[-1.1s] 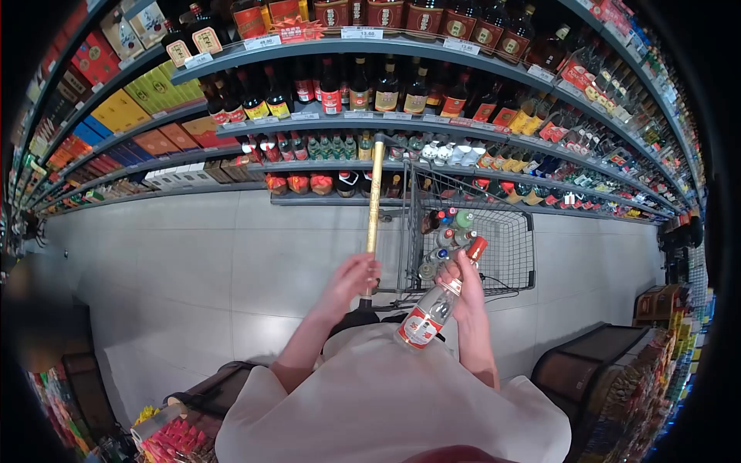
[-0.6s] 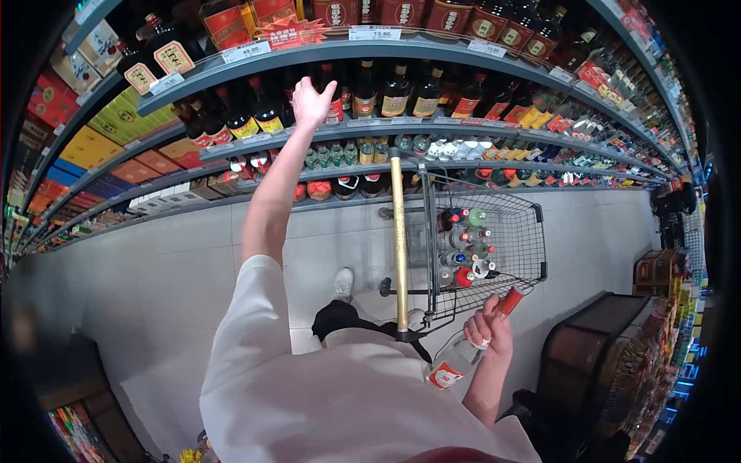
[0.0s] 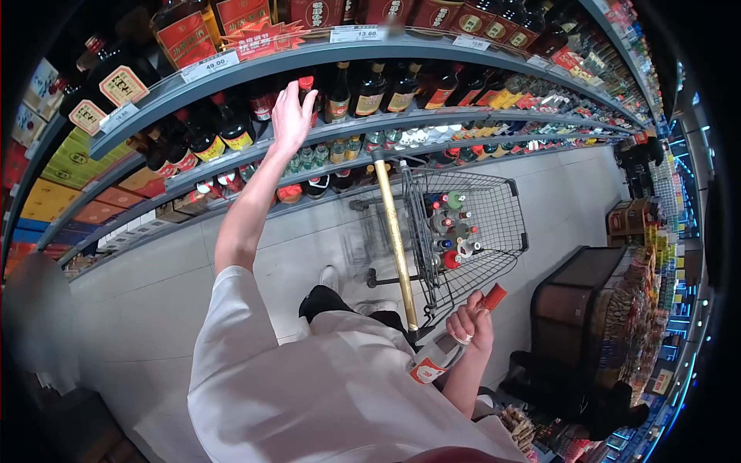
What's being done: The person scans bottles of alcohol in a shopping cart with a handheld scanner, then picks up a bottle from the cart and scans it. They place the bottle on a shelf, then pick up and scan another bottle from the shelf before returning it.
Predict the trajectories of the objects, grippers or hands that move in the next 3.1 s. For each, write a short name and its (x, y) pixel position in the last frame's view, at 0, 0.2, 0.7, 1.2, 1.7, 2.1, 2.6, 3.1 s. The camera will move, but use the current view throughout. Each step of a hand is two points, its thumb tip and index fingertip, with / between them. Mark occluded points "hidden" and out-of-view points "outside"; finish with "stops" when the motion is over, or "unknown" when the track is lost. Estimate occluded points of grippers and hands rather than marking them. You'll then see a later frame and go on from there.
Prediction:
clear liquor bottle with red cap and red-white label: (447, 346) (442, 343) (441, 341) (433, 341) (430, 337) (432, 339) (441, 342) (473, 339)
left hand: (315, 92)/(301, 88) (315, 97)/(303, 85) (312, 84)/(293, 89) (308, 82)/(289, 95) (316, 100)/(302, 87) (314, 87)/(295, 93) (305, 82)/(282, 92) (356, 190)/(347, 166)
right hand: (487, 313)/(471, 307) (482, 307)/(467, 304) (472, 307)/(458, 303) (470, 302)/(456, 299) (468, 298)/(455, 296) (469, 299)/(456, 297) (480, 305)/(466, 304) (519, 314)/(505, 315)

